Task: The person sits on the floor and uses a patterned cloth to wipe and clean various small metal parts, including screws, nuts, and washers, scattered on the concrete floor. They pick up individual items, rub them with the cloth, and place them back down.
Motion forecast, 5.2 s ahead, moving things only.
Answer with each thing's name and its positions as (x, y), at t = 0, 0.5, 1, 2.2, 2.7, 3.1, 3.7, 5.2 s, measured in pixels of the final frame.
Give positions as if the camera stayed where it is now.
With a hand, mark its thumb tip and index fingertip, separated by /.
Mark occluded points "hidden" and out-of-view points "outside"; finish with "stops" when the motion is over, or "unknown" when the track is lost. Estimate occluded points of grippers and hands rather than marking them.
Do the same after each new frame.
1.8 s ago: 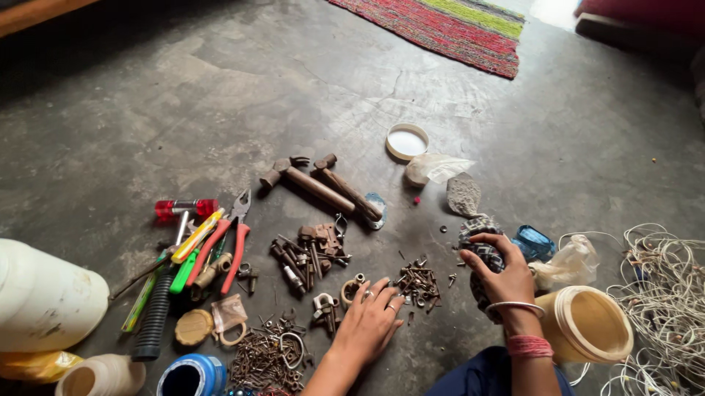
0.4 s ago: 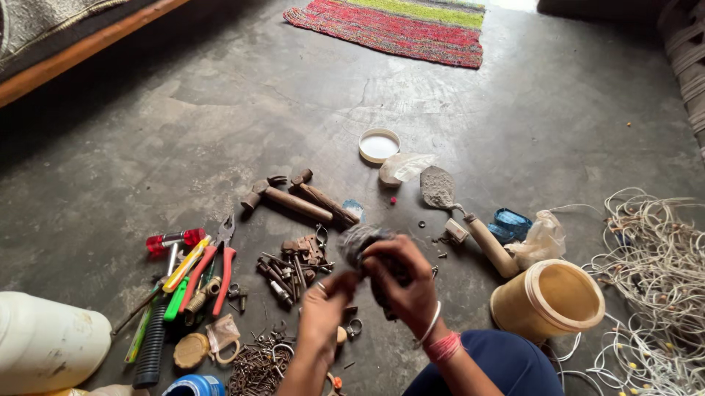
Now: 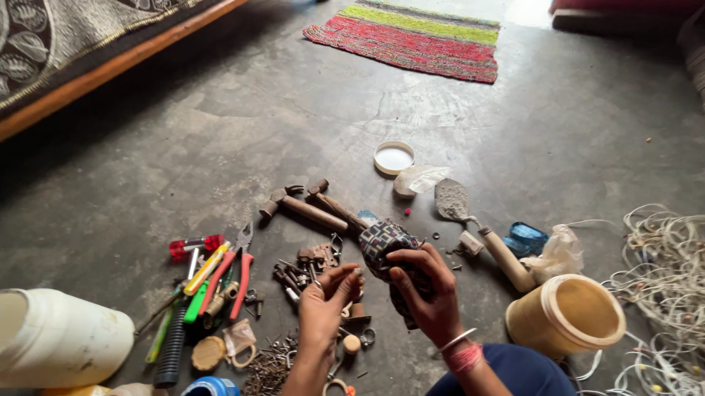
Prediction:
dark patterned cloth: (391, 259) (464, 241) (476, 245) (474, 243) (471, 244) (434, 247) (350, 267) (334, 274)
small rusty fastener: hidden hidden hidden hidden hidden (376, 291) (332, 297) (326, 292)
left hand: (351, 276)/(354, 267) (349, 278)/(351, 271) (376, 277)/(373, 273) (402, 278)/(398, 267) (403, 277)/(399, 272) (373, 293)/(368, 288) (327, 302)/(332, 295) (322, 297)/(321, 290)
right hand: (391, 271)/(394, 258) (464, 222)/(463, 217) (482, 218)/(479, 212) (485, 216)/(481, 210) (482, 218)/(476, 211) (444, 226)/(434, 225) (349, 290)/(341, 264) (338, 297)/(330, 275)

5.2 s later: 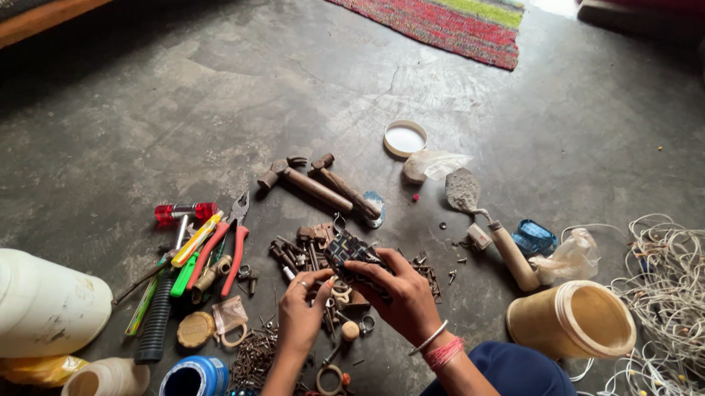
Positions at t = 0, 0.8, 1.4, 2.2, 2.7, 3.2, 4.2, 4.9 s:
dark patterned cloth: (352, 260) (365, 247) (351, 264) (452, 216) (490, 228) (488, 232) (322, 294) (326, 288)
small rusty fastener: (334, 275) (340, 277) (334, 276) (373, 301) hidden hidden hidden hidden
left hand: (330, 280)/(328, 273) (337, 287)/(324, 252) (329, 286)/(319, 254) (371, 306)/(368, 296) (401, 312)/(394, 300) (411, 289)/(400, 277) (316, 309)/(318, 287) (319, 316)/(321, 293)
right hand: (355, 284)/(349, 261) (363, 274)/(360, 252) (353, 288)/(347, 264) (446, 219)/(452, 201) (499, 209)/(507, 195) (501, 210)/(506, 197) (336, 319)/(325, 297) (337, 316)/(330, 296)

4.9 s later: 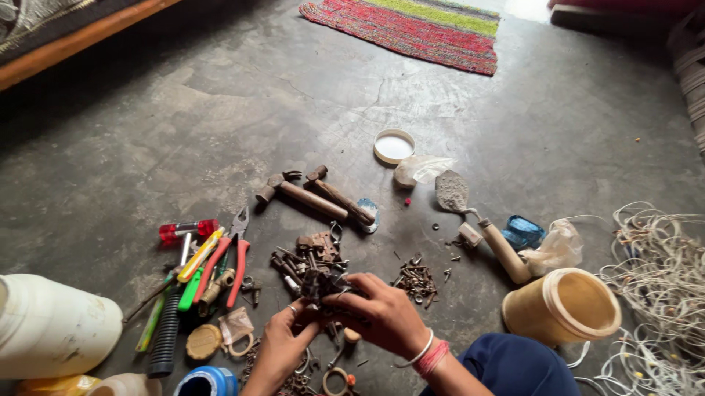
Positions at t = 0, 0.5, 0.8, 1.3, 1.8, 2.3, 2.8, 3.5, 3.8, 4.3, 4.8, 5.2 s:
dark patterned cloth: (325, 289) (334, 280) (330, 281) (347, 265) (349, 266) (346, 261) (347, 274) (390, 294) (405, 327) (445, 258) (452, 242) (439, 251)
thin metal screw: (317, 311) (321, 309) (315, 309) (318, 301) (323, 299) (324, 297) (320, 298) (328, 302) stops
left hand: (321, 319)/(322, 298) (321, 314)/(310, 290) (318, 312)/(313, 296) (321, 313)/(316, 290) (323, 311)/(321, 293) (320, 306)/(321, 290) (319, 302)/(315, 295) (323, 311)/(322, 300) (321, 308)/(322, 300) stops
right hand: (337, 315)/(329, 296) (342, 309)/(334, 288) (341, 311)/(333, 290) (351, 291)/(346, 270) (351, 293)/(348, 260) (355, 283)/(354, 246) (349, 290)/(353, 262) (382, 305)/(368, 283) (398, 337)/(387, 312) (432, 255)/(431, 233) (449, 259)/(435, 246) (424, 273)/(426, 264)

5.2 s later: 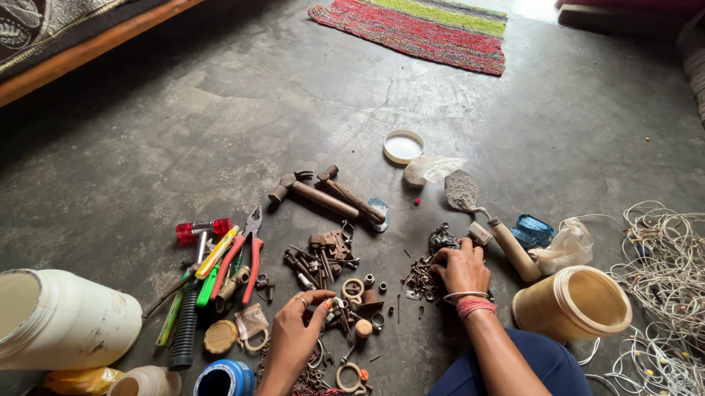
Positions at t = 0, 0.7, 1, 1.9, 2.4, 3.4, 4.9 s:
dark patterned cloth: (446, 249) (341, 273) (344, 265) (326, 279) (331, 277) (451, 249) (446, 244)
thin metal screw: (333, 298) (336, 303) (336, 300) (312, 298) (316, 295) (362, 306) hidden
left hand: (326, 303)/(329, 296) (338, 306)/(328, 294) (332, 308)/(328, 299) (315, 297)/(324, 296) (316, 297)/(316, 287) (353, 311)/(349, 301) (406, 313)/(395, 282)
right hand: (431, 270)/(434, 262) (353, 301)/(352, 290) (350, 301)/(347, 289) (340, 299)/(327, 289) (358, 297)/(334, 285) (452, 277)/(445, 248) (443, 263)/(461, 219)

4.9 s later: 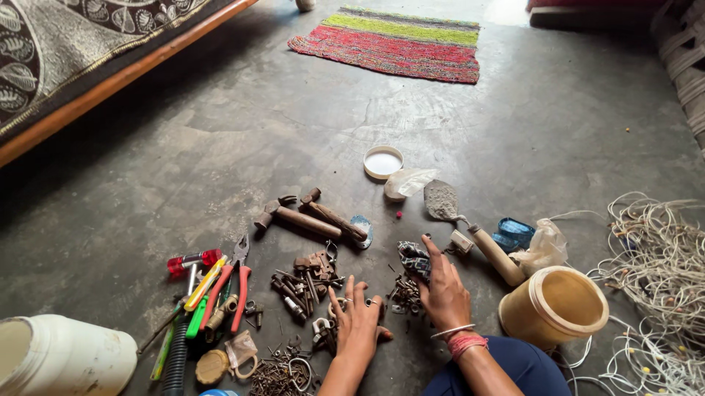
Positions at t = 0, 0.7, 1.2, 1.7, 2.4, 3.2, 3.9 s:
dark patterned cloth: (416, 262) (417, 249) (396, 257) (391, 254) (385, 247) (365, 250) (360, 247)
long thin nail: hidden (381, 259) (379, 270) (373, 261) (375, 267) (347, 262) (342, 264)
left hand: (390, 333)/(377, 303) (374, 268)/(369, 272) (376, 276)/(378, 270) (375, 264)/(377, 251) (373, 277)/(367, 269) (348, 271)/(337, 246) (350, 270)/(334, 246)
right hand: (416, 280)/(426, 236) (413, 267)/(419, 232) (395, 278)/(384, 255) (394, 275)/(384, 254) (390, 269)/(377, 252) (374, 268)/(361, 258) (371, 270)/(359, 255)

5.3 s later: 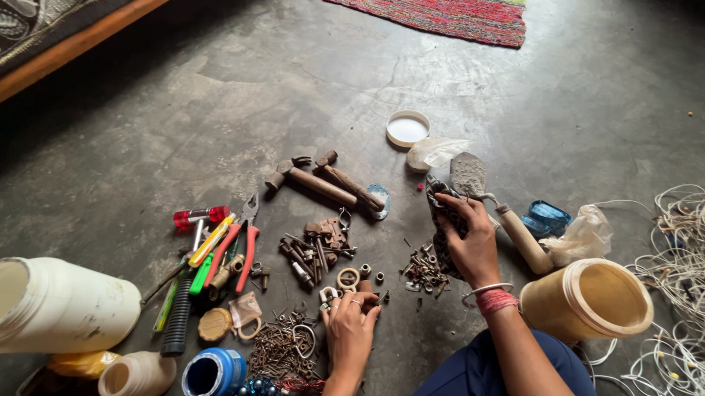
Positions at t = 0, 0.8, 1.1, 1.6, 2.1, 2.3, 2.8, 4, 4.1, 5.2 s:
dark patterned cloth: (444, 217) (477, 210) (476, 216) (475, 219) (462, 211) (427, 216) (353, 264) (338, 239) (343, 232) (326, 245)
small rusty bolt: hidden hidden hidden hidden (407, 254) (368, 265) (325, 271) (308, 257) (306, 256) (316, 264)
left hand: (379, 309)/(371, 300) (388, 289)/(385, 287) (414, 272)/(414, 257) (415, 278)/(414, 267) (403, 258)/(401, 253) (361, 272)/(364, 264) (319, 285)/(320, 276) (305, 261)/(312, 264) (303, 261)/(311, 264) (313, 271)/(309, 271)
right hand: (439, 218)/(439, 195) (477, 200)/(485, 177) (473, 204)/(480, 184) (471, 205)/(478, 184) (456, 210)/(460, 187) (423, 237)/(418, 213) (360, 291)/(348, 273) (350, 258)/(330, 247) (353, 253)/(333, 242) (343, 265)/(321, 253)

